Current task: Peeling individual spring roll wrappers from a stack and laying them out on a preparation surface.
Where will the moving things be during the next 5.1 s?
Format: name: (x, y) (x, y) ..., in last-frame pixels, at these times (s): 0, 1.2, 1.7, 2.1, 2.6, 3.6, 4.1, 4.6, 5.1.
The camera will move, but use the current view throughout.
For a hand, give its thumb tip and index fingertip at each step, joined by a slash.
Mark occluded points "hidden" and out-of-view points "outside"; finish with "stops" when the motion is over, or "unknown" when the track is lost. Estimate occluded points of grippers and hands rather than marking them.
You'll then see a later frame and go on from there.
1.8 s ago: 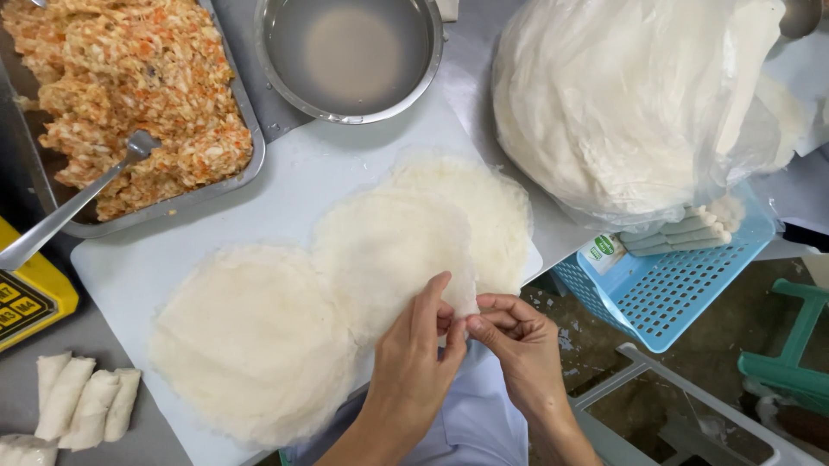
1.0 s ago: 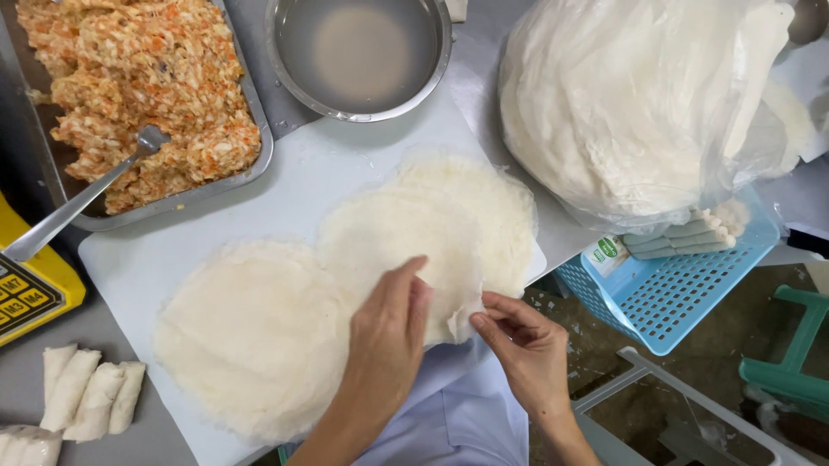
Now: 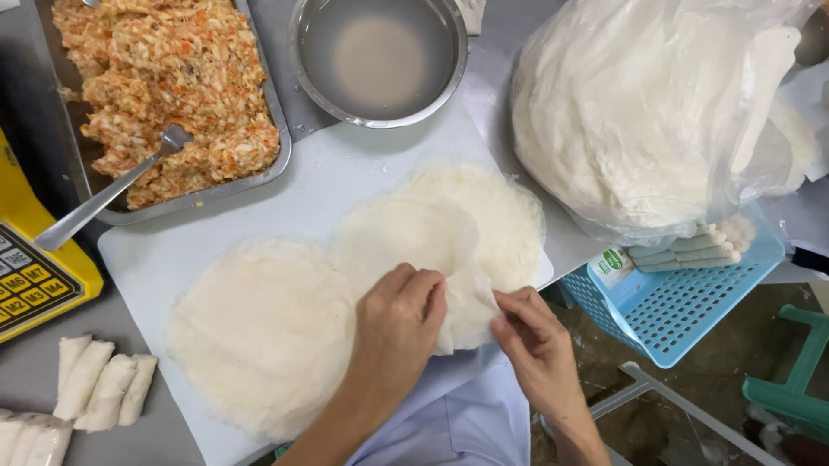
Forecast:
thin round spring roll wrapper: (404, 249) (439, 284) (445, 286) (445, 276) (441, 266) (436, 269) (435, 275) (413, 269) (372, 250)
thin round spring roll wrapper: hidden hidden hidden hidden hidden hidden (483, 279) (507, 274) (533, 269)
left hand: (437, 286)/(438, 292) (444, 261)/(441, 263) (429, 257)/(428, 265) (442, 265)/(436, 278) (419, 270)/(432, 245) (406, 259)/(405, 261) (395, 240)/(395, 246) (369, 240)/(378, 246) (332, 248)/(349, 258)
right hand: (492, 325)/(483, 291) (478, 288)/(462, 259) (486, 293)/(466, 260) (494, 291)/(479, 259) (474, 273)/(475, 272) (493, 261)/(491, 255) (506, 251)/(503, 252) (565, 244)/(559, 265) (658, 243)/(614, 208)

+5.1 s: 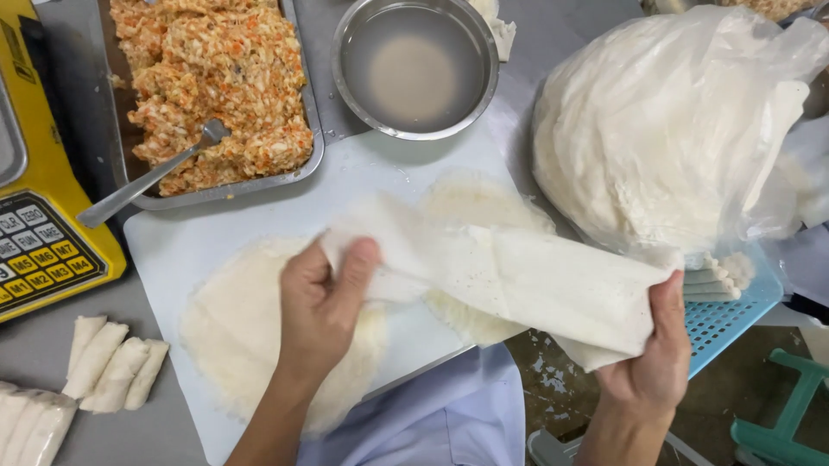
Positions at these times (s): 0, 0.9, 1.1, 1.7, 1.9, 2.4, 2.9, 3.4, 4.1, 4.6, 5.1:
thin round spring roll wrapper: (402, 256) (431, 236) (470, 250) (501, 257) (493, 260) (462, 246) (448, 264) (467, 239) (260, 266) (298, 301) (293, 329)
thin round spring roll wrapper: (557, 287) (541, 276) (545, 282) (536, 260) (534, 267) (544, 273) (563, 288) (590, 280) (697, 317) (484, 255) (493, 258)
left hand: (368, 250)/(381, 262) (328, 237)/(391, 194) (432, 244)/(432, 225) (495, 236)/(480, 244) (475, 230)/(458, 243) (422, 200)/(408, 222) (444, 229)/(436, 248) (446, 194)/(427, 222) (273, 206)/(287, 211) (235, 340)/(232, 296) (307, 370)/(305, 347)
right hand: (674, 273)/(634, 237) (612, 264)/(598, 240) (619, 258)/(604, 236) (599, 244)/(512, 214) (623, 300)/(535, 225) (598, 271)/(585, 258) (645, 268)/(634, 300) (690, 268)/(642, 242) (755, 289)/(729, 324) (547, 261)/(544, 256) (584, 275)/(578, 256)

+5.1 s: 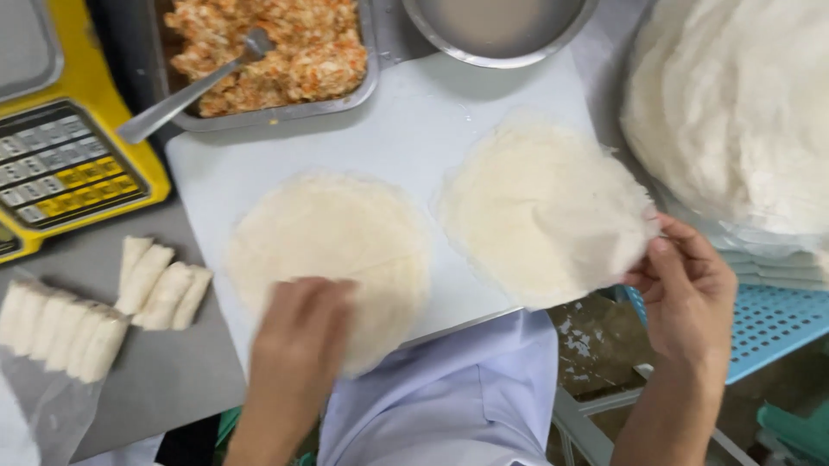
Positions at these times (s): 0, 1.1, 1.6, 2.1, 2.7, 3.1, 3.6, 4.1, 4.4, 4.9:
thin round spring roll wrapper: (551, 214) (527, 193) (530, 191) (554, 206) (569, 212) (570, 212) (575, 210) (576, 216) (564, 219) (550, 220)
left hand: (344, 312)/(343, 289) (597, 256)/(604, 257) (594, 258)/(581, 253) (570, 253)/(572, 263) (578, 260)/(572, 255) (559, 254)/(571, 228) (568, 246)/(556, 267) (552, 237)/(561, 221) (544, 239)/(556, 232) (533, 246)/(537, 216)
right hand: (658, 242)/(654, 220) (593, 267)/(609, 243) (592, 264)/(586, 261) (600, 264)/(592, 262) (584, 264)/(580, 266) (605, 258)/(590, 268) (578, 245)/(585, 239) (592, 253)/(598, 260) (595, 261)/(581, 221) (574, 228)/(567, 238)

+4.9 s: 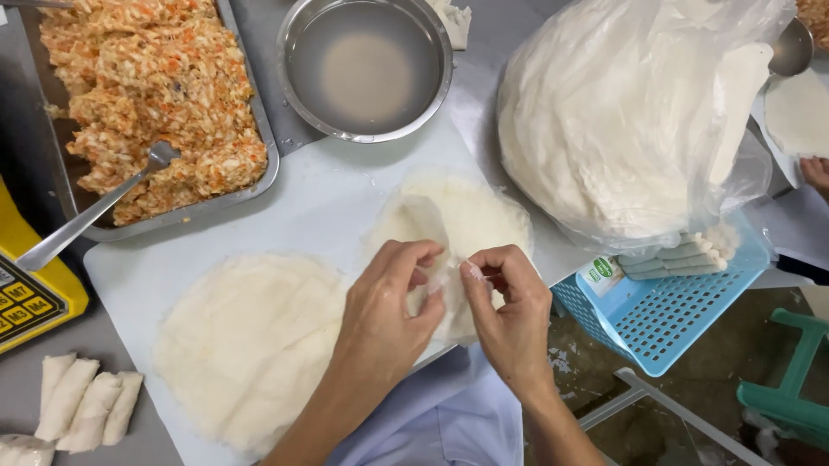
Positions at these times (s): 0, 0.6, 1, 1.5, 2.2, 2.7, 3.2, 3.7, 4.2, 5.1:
thin round spring roll wrapper: hidden (426, 291) (416, 295) (414, 290) (397, 295) (405, 288) (396, 271) (384, 265) (369, 251) (223, 268)
thin round spring roll wrapper: (447, 261) (449, 274) (443, 293) (435, 289) (432, 288) (437, 264) (441, 263) (465, 248) (465, 236) (622, 288)
left hand: (438, 287)/(436, 261) (398, 286)/(399, 291) (394, 281)/(409, 262) (389, 284)/(401, 263) (380, 258)/(378, 260) (404, 266)/(403, 260) (416, 268)/(400, 261) (412, 282)/(382, 236) (344, 238)/(334, 228) (156, 227)/(195, 227)
right hand: (467, 265)/(466, 274) (470, 258)/(467, 261) (475, 269)/(469, 279) (457, 268)/(466, 275) (453, 250)/(459, 237) (436, 267)/(449, 227) (445, 269)/(447, 249) (496, 241)/(476, 236) (485, 222)/(505, 248) (691, 246)/(667, 212)

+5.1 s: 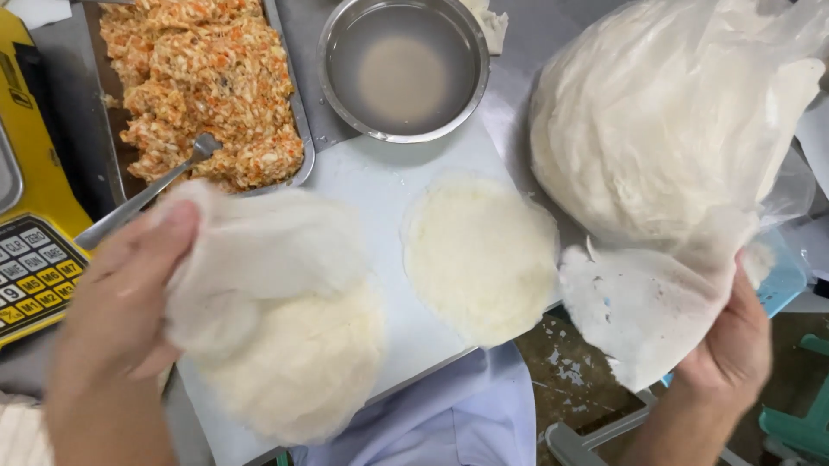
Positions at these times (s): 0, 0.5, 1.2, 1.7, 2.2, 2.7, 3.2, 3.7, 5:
stack of round spring roll wrappers: (481, 260) (481, 260) (481, 260) (481, 260) (463, 256) (464, 293) (434, 256) (434, 261) (470, 263)
thin round spring roll wrapper: (266, 259) (281, 342) (210, 332) hidden hidden hidden hidden hidden hidden
thin round spring roll wrapper: (654, 300) (544, 287) (347, 357) (288, 338) (282, 332) stops
left hand: (204, 216)/(238, 218) (219, 344)/(231, 302) (266, 381)/(247, 382) (189, 425)/(215, 445) (363, 371)/(330, 296) (410, 259)/(405, 230) (482, 315)/(481, 280) (499, 321)/(492, 300) (410, 362)/(396, 361)
right hand: (728, 262)/(704, 226) (611, 266)/(553, 239) (415, 327)/(399, 318) (382, 399)/(361, 409) (511, 250)/(551, 231) (562, 292)/(539, 275) (521, 306)/(510, 294) (514, 309)/(502, 315) (487, 323)/(521, 283)

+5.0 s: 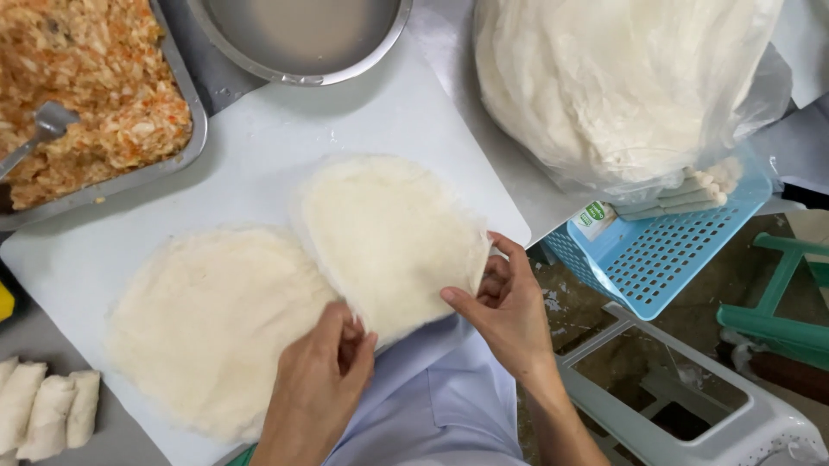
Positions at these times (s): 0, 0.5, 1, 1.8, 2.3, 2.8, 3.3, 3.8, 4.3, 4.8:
stack of round spring roll wrappers: (391, 246) (420, 250) (422, 254) (421, 255) (419, 253) (419, 251) (414, 249) (420, 249) (426, 247) (430, 251)
left hand: (371, 341)/(354, 343) (399, 282)/(409, 241) (399, 281)/(411, 240) (404, 279)/(410, 241) (403, 278)/(410, 242) (404, 277)/(409, 241) (404, 275)/(409, 240) (405, 273)/(407, 238) (402, 281)/(414, 241) (437, 331)/(441, 301)
right hand: (450, 287)/(484, 237) (514, 256)/(500, 272) (503, 254)/(503, 271) (533, 249)/(526, 280) (535, 231)/(539, 277) (534, 215)/(537, 257) (514, 217)/(515, 236) (550, 207)/(558, 257) (559, 261)/(539, 268) (463, 334)/(456, 334)

